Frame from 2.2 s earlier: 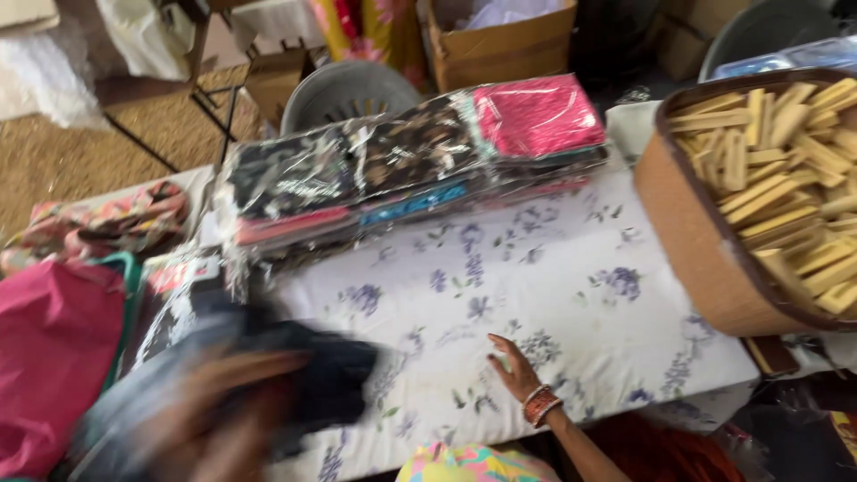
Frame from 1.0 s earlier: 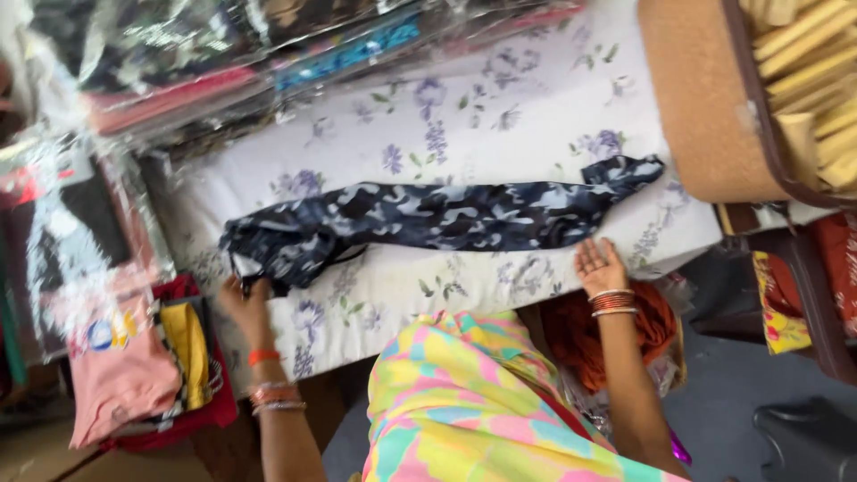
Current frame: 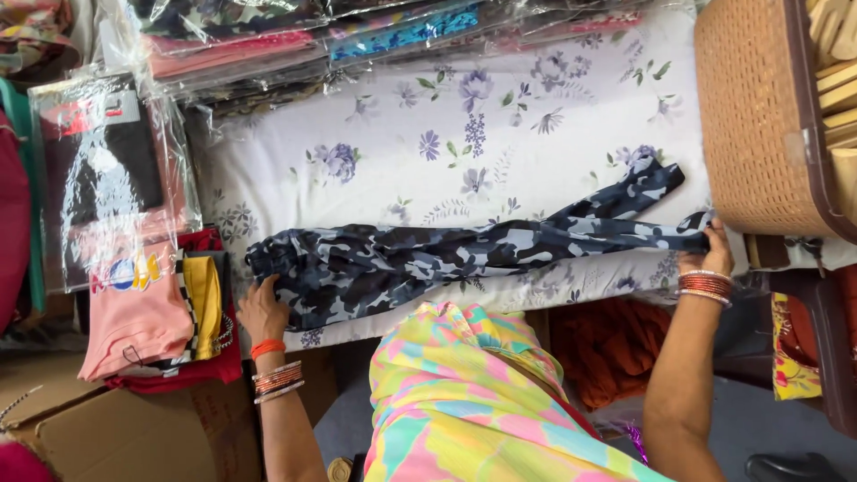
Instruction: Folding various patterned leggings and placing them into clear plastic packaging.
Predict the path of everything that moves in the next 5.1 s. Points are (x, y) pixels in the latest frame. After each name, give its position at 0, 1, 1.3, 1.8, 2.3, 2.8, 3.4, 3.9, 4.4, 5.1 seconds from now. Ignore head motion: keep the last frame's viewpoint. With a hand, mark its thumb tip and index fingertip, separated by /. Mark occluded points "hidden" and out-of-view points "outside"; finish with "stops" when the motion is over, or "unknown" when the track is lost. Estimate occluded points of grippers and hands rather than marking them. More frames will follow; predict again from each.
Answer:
blue camouflage leggings: (462, 250) (438, 208) (435, 205) (425, 196) (418, 196) (436, 237) (446, 246) (419, 244) (429, 246) (409, 229)
left hand: (279, 307)/(274, 275) (340, 292)/(317, 274) (348, 296)/(317, 277) (339, 306)/(305, 288) (303, 326)/(263, 341) (298, 326)/(272, 334) (304, 330)/(262, 328) (275, 304)/(255, 281) (288, 207)/(297, 170) (244, 191)/(235, 183)
right hand: (706, 226)/(720, 216) (633, 230)/(627, 186) (632, 207)/(625, 190) (600, 72)/(598, 64) (566, 154)/(592, 142) (704, 159)/(710, 160) (700, 238)/(699, 226) (666, 208)/(669, 194) (649, 215)/(647, 188) (667, 197)/(670, 183)

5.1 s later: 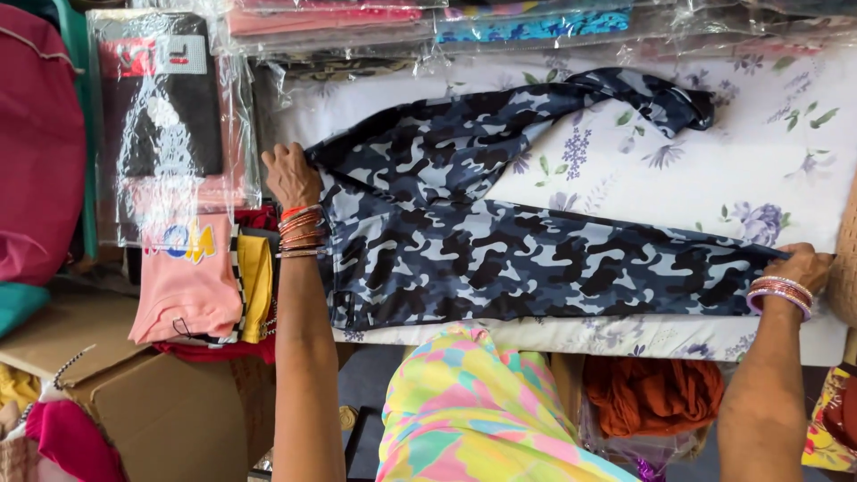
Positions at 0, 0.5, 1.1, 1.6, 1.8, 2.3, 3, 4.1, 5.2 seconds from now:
blue camouflage leggings: (475, 241) (471, 227) (488, 236) (494, 231) (500, 207) (498, 235) (469, 239) (468, 231) (466, 225)
left hand: (305, 161)/(296, 152) (327, 273)/(285, 283) (312, 295)/(276, 274) (374, 265)/(340, 236) (479, 251)/(470, 216) (426, 257)/(395, 230) (388, 255)/(359, 236) (491, 280)/(487, 248) (316, 160)/(307, 145)
right hand: (774, 267)/(784, 254) (736, 295)/(788, 309) (783, 289)/(798, 293) (686, 277)/(699, 268) (590, 267)/(610, 232) (759, 245)/(812, 230) (655, 255)/(695, 231) (505, 283)/(515, 248) (639, 173)/(642, 147)

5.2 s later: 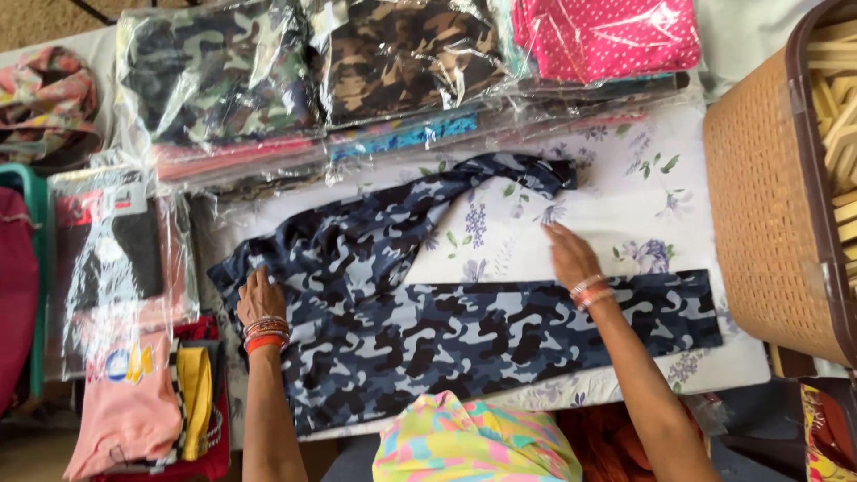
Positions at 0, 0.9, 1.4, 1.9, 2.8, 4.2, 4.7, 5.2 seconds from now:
blue camouflage leggings: (422, 315) (426, 300) (456, 307) (459, 323) (475, 327) (462, 343) (469, 341) (459, 342)
left hand: (275, 282)/(265, 270) (267, 267)/(255, 250) (256, 388)/(254, 387) (262, 395)/(244, 396) (282, 404)/(264, 386) (358, 295)/(352, 291) (441, 364)/(430, 329) (379, 352)/(353, 327)
right hand: (557, 244)/(552, 223) (600, 170)/(599, 153) (700, 246)/(694, 230) (685, 319)/(695, 307) (705, 315)/(716, 304) (682, 293)/(683, 286) (526, 353)/(526, 318) (648, 303)/(679, 280)

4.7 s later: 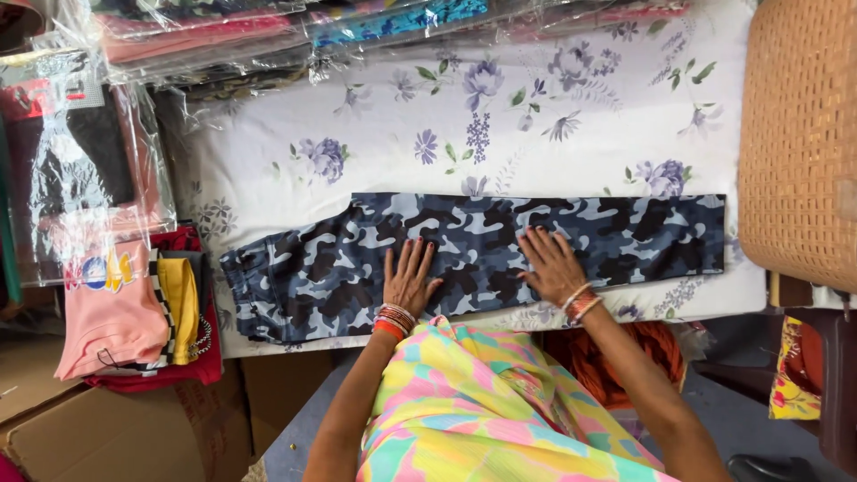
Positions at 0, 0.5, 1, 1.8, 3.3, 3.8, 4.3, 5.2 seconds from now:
blue camouflage leggings: (469, 254) (458, 254) (449, 248) (453, 251) (468, 229) (457, 297) (465, 256) (463, 228)
left hand: (440, 277)/(429, 242) (376, 264)/(347, 238) (276, 263)/(247, 249) (273, 296)/(235, 297) (252, 287)/(251, 277) (171, 315)/(176, 311) (235, 232)/(240, 221) (387, 270)/(383, 250)
right hand: (528, 266)/(530, 231) (662, 214)/(699, 189) (651, 214)/(692, 200) (674, 229)/(715, 217) (710, 244)/(718, 222) (752, 237)/(772, 232) (722, 200)/(734, 206) (701, 218)/(730, 207)

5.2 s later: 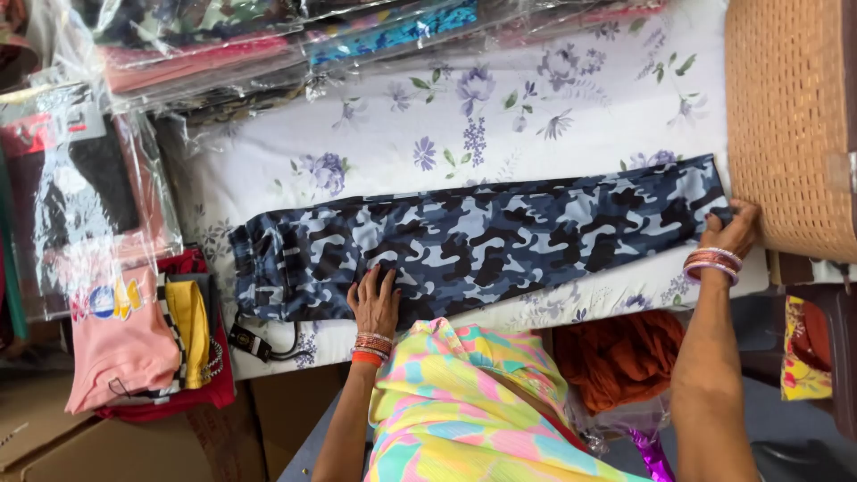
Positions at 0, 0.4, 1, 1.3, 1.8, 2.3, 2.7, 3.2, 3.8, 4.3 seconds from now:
blue camouflage leggings: (469, 245) (461, 254) (465, 253) (461, 248) (467, 231) (476, 230) (459, 240) (450, 236) (464, 238) (469, 236)
left hand: (398, 292)/(391, 272) (369, 247)/(379, 229) (385, 211)/(380, 211) (396, 216)/(385, 206) (439, 224)/(419, 190) (448, 221)/(429, 188) (400, 289)/(382, 259) (285, 257)/(253, 245) (367, 275)/(348, 246) (357, 326)/(368, 306)
right hand: (702, 219)/(730, 207) (612, 201)/(614, 182) (598, 187)/(601, 184) (578, 197)/(591, 178) (641, 170)/(667, 141) (640, 156)/(671, 130) (631, 189)/(656, 163) (650, 189)/(685, 164) (608, 196)/(642, 168) (591, 217)/(605, 186)

